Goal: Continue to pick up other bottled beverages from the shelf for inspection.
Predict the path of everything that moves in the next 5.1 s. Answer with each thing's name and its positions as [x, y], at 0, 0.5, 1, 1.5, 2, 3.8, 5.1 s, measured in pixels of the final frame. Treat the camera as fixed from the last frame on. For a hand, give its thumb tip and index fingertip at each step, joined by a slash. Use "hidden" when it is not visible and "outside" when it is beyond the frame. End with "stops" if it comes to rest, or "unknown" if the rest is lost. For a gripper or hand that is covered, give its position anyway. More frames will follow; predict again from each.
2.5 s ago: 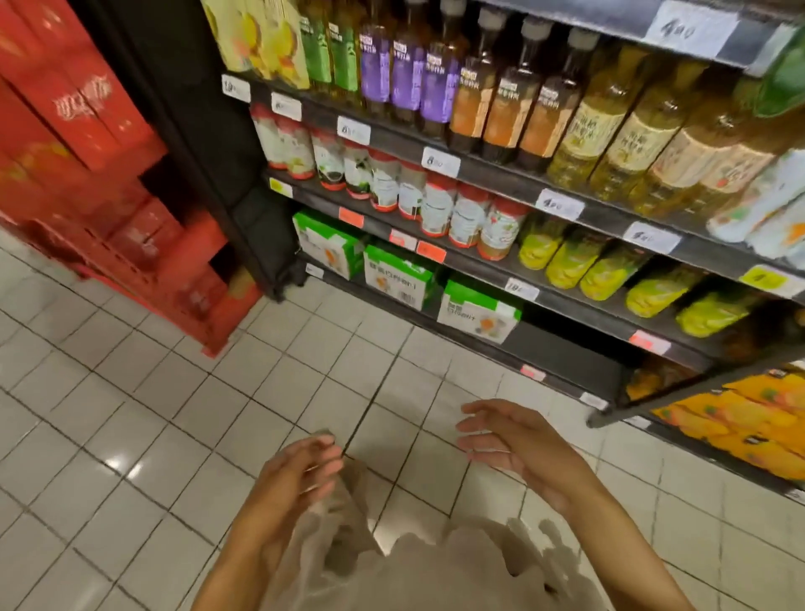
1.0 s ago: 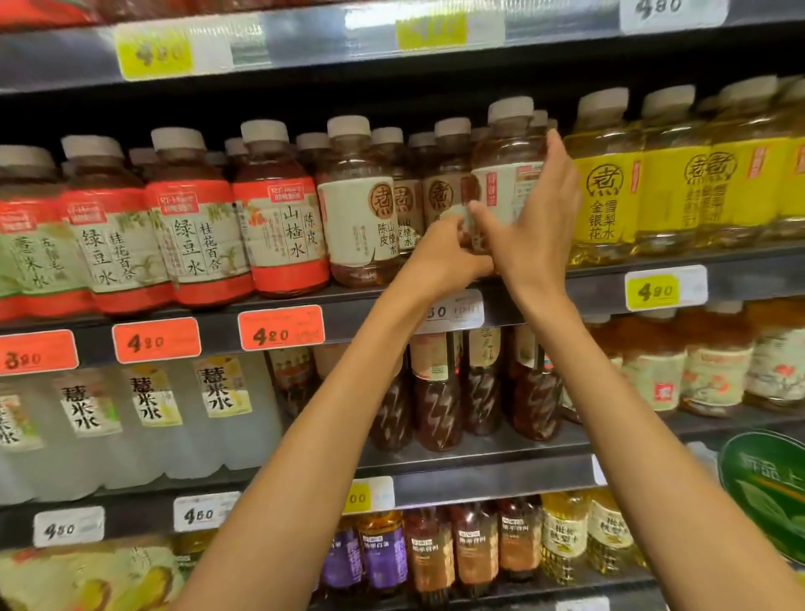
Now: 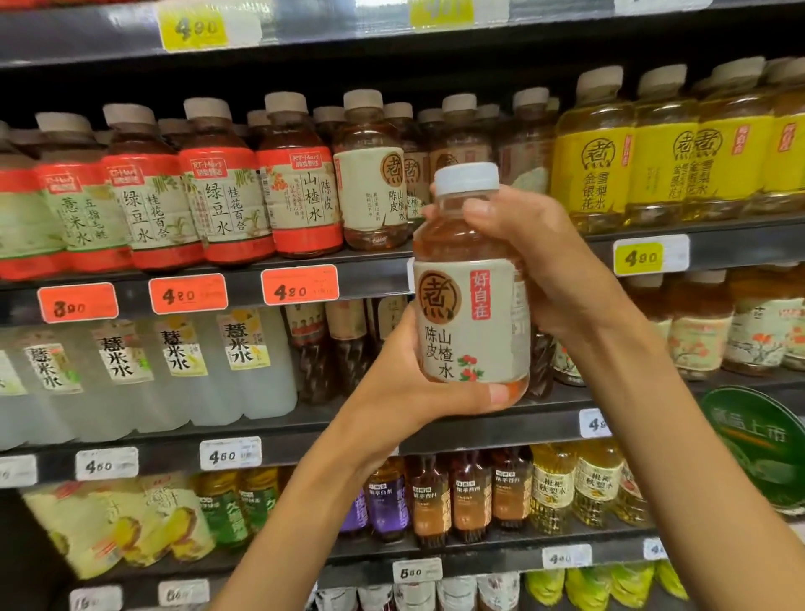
amber drink bottle with cream label: [470, 300] [465, 338] [464, 354] [478, 378] [511, 350] [542, 379] [546, 381]
left hand: [506, 406]/[474, 307] [499, 447]/[476, 352] [506, 434]/[463, 349] [484, 440]/[489, 383] [535, 399]/[520, 356] [547, 331]/[619, 349] [575, 433]/[512, 327]
right hand: [457, 209]/[433, 201] [472, 189]/[424, 213] [439, 221]/[429, 247] [453, 243]/[435, 255] [506, 214]/[472, 236] [496, 301]/[496, 309] [561, 371]/[549, 332]

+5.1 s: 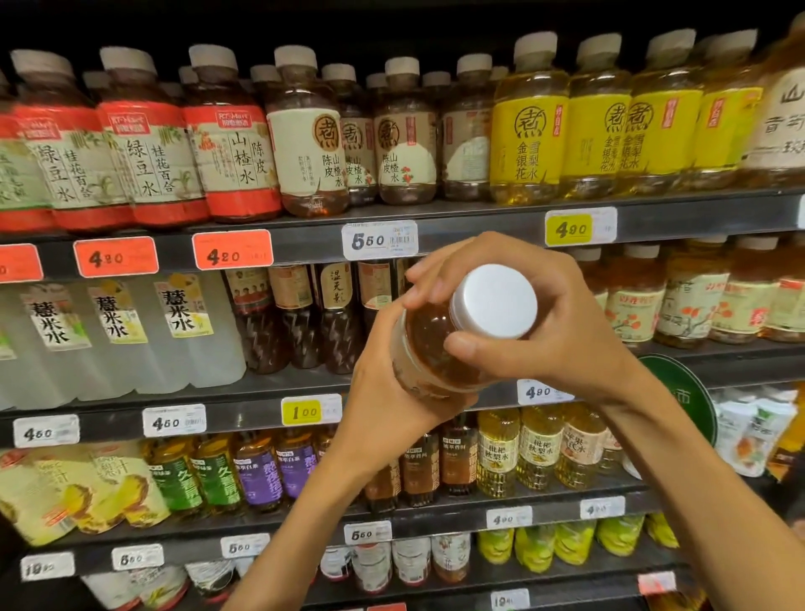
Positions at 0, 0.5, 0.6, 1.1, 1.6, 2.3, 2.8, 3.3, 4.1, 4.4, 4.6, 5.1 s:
amber drink bottle with cream label: [447, 338] [456, 325] [454, 315] [458, 330] [467, 326] [467, 126] [466, 130] [458, 129] [467, 128] stops
yellow drink bottle with yellow label: [530, 123] [530, 123] [530, 123] [530, 123] [530, 123] [530, 123] [530, 123] [530, 123] [530, 123] [546, 140] [562, 148] [587, 210]
left hand: [484, 391]/[432, 290] [479, 406]/[455, 336] [471, 389]/[440, 316] [478, 377]/[459, 335] [500, 371]/[466, 319] [472, 157]/[445, 136] [455, 163]/[439, 137] [460, 158]/[428, 133] [497, 191]/[486, 153] [592, 218]/[515, 143] [616, 224]/[532, 137] [683, 285]/[620, 220]
right hand: [440, 321]/[430, 284] [442, 205]/[411, 217] [430, 194]/[416, 215] [443, 214]/[410, 233] [444, 219]/[433, 240] [476, 31]/[455, 50] [465, 76]/[489, 45] [468, 124]/[493, 65] [521, 87]/[563, 73] [561, 90]/[599, 59] [596, 93]/[627, 60] [638, 89]/[576, 108]

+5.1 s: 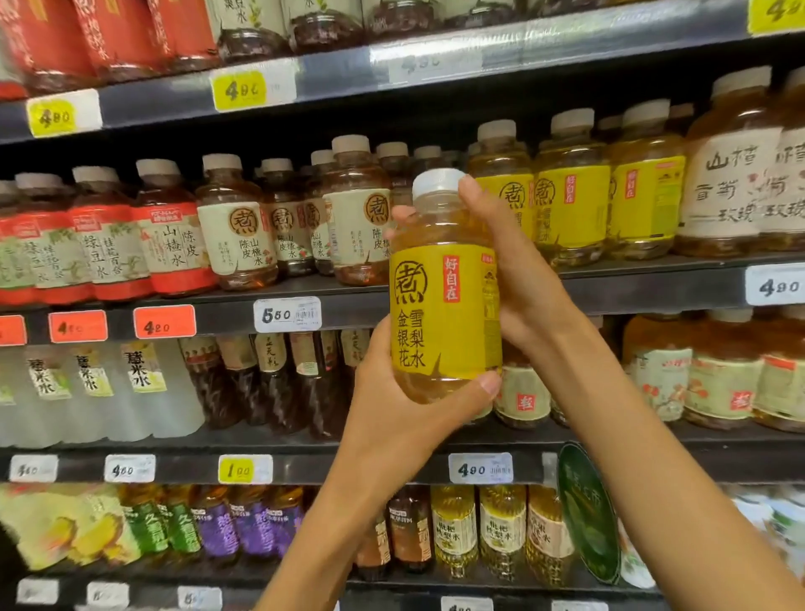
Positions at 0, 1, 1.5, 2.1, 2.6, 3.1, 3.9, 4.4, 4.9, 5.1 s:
yellow drink bottle with yellow label: [444, 296] [451, 343] [429, 360] [436, 365] [444, 368] [439, 373] [443, 374] [432, 371] [429, 368] [423, 346]
left hand: [494, 389]/[453, 313] [451, 423]/[448, 355] [440, 453]/[462, 388] [470, 459]/[448, 379] [437, 440]/[486, 385] [454, 427]/[466, 388] [428, 409]/[466, 388] [348, 361]/[479, 388] [375, 372]/[478, 388] [367, 373]/[460, 377]
right hand: [452, 190]/[409, 205] [425, 215]/[391, 253] [425, 217]/[379, 248] [405, 232]/[395, 259] [417, 227]/[383, 251] [403, 229]/[391, 250] [411, 254]/[403, 272] [421, 261]/[399, 288] [413, 274]/[398, 294] [414, 240]/[403, 251]

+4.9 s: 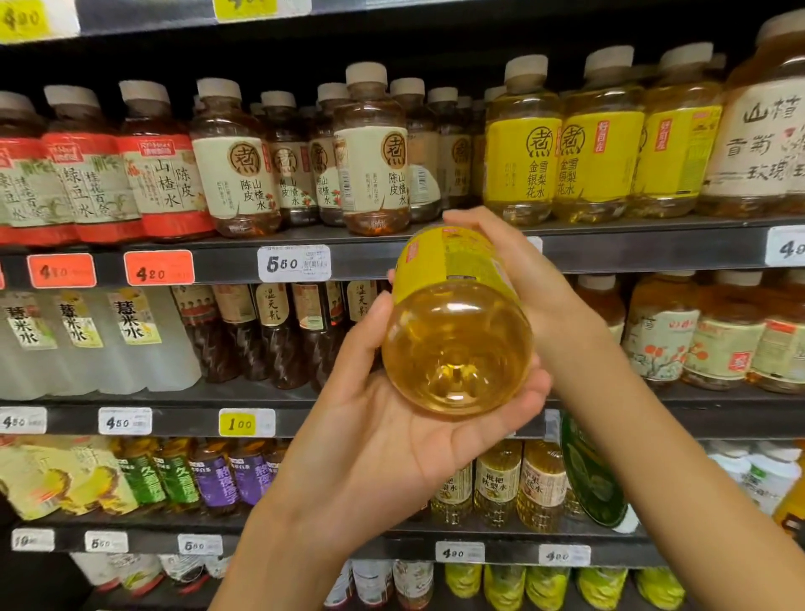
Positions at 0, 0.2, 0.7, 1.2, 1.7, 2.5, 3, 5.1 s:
yellow drink bottle with yellow label: [455, 317] [449, 294] [438, 311] [455, 322] [440, 327] [467, 327] [475, 336] [477, 316]
left hand: [422, 309]/[518, 333] [407, 313]/[493, 324] [468, 382]/[438, 333] [472, 398]/[428, 304] [467, 387]/[412, 296] [490, 413]/[457, 325] [484, 417]/[474, 361] [462, 333]/[522, 330]
right hand: [439, 218]/[424, 239] [446, 179]/[435, 190] [410, 250]/[423, 170] [448, 271]/[437, 222] [441, 330]/[433, 260] [477, 215]/[450, 225] [464, 188]/[415, 212] [458, 200]/[436, 209]

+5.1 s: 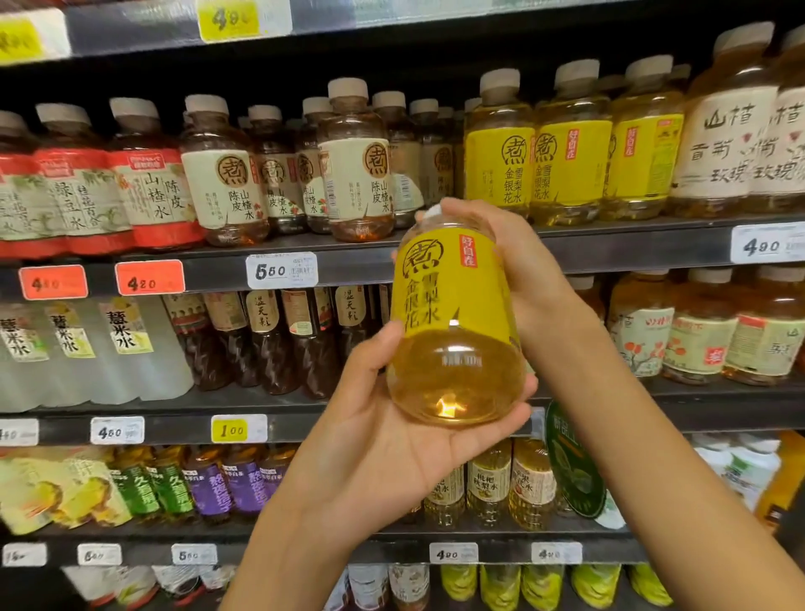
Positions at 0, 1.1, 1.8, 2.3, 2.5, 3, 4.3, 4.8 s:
yellow drink bottle with yellow label: [453, 315] [442, 311] [459, 332] [467, 320] [489, 337] [473, 343] [493, 348] [450, 352]
left hand: [430, 328]/[495, 327] [485, 367]/[414, 266] [499, 431]/[467, 339] [529, 407]/[431, 292] [522, 443]/[494, 353] [528, 434]/[475, 339] [495, 399]/[530, 368] unknown
right hand: [434, 206]/[414, 215] [457, 302]/[446, 230] [444, 246]/[417, 237] [449, 184]/[434, 212] [472, 189]/[443, 220] [443, 210]/[435, 235] [473, 222]/[432, 243] [444, 239]/[438, 279]

